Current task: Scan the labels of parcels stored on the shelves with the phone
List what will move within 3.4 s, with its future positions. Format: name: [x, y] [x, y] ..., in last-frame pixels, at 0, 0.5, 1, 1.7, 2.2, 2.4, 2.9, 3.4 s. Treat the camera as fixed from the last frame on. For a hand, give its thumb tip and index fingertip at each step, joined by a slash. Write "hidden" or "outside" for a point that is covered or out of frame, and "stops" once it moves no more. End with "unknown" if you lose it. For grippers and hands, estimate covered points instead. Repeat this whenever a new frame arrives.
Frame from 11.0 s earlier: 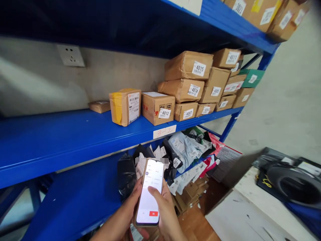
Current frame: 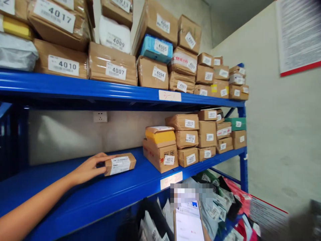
small flat cardboard box: [120, 164] [159, 123] [167, 120] stops
left hand: [108, 167]/[115, 158] [164, 120]/[156, 121] [170, 197]/[168, 181] outside outside outside outside outside

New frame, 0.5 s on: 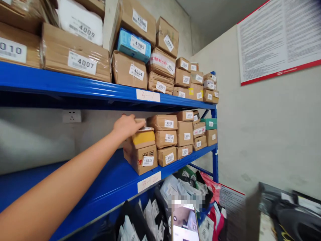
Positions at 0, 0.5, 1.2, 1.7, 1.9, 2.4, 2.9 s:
small flat cardboard box: [139, 123] [148, 120] stops
left hand: [143, 120]/[135, 121] [142, 201]/[142, 183] outside outside outside outside outside

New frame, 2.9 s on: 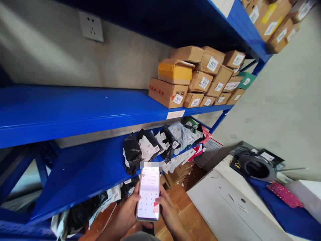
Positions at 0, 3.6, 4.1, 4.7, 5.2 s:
smartphone: [149, 193] [135, 166] [144, 166] [151, 167] [177, 173]
right hand: [156, 199]/[151, 183] [137, 174]/[138, 155] [144, 175]/[151, 156] [155, 171]/[156, 158] [182, 173]/[177, 165]

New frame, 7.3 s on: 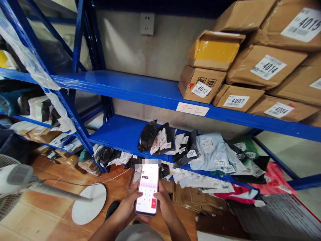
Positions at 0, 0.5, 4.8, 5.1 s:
smartphone: [148, 188] [149, 188] [114, 165] [114, 159]
left hand: [141, 192]/[144, 177] [141, 206]/[146, 177] [112, 164]/[114, 157] [113, 163]/[115, 157]
right hand: [155, 193]/[149, 177] [156, 191]/[151, 176] [112, 167]/[117, 159] [112, 161]/[119, 155]

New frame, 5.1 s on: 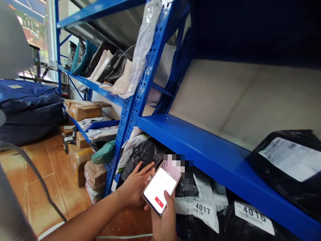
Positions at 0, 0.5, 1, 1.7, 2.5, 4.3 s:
smartphone: [162, 185] [168, 188] [169, 188] [167, 190] [152, 200] [161, 208]
black plastic mailer with white label: [156, 167] [153, 183] [151, 191] [150, 191] [142, 203] [147, 200]
left hand: [151, 194]/[158, 179] [146, 188]/[148, 178] [152, 200]/[158, 194] [149, 185]/[149, 168] [150, 187]/[152, 170] [146, 191]/[148, 180]
right hand: [163, 188]/[169, 179] [166, 188]/[175, 179] [166, 189]/[174, 177] [165, 189]/[172, 178] [156, 191]/[148, 189] [166, 199]/[157, 196]

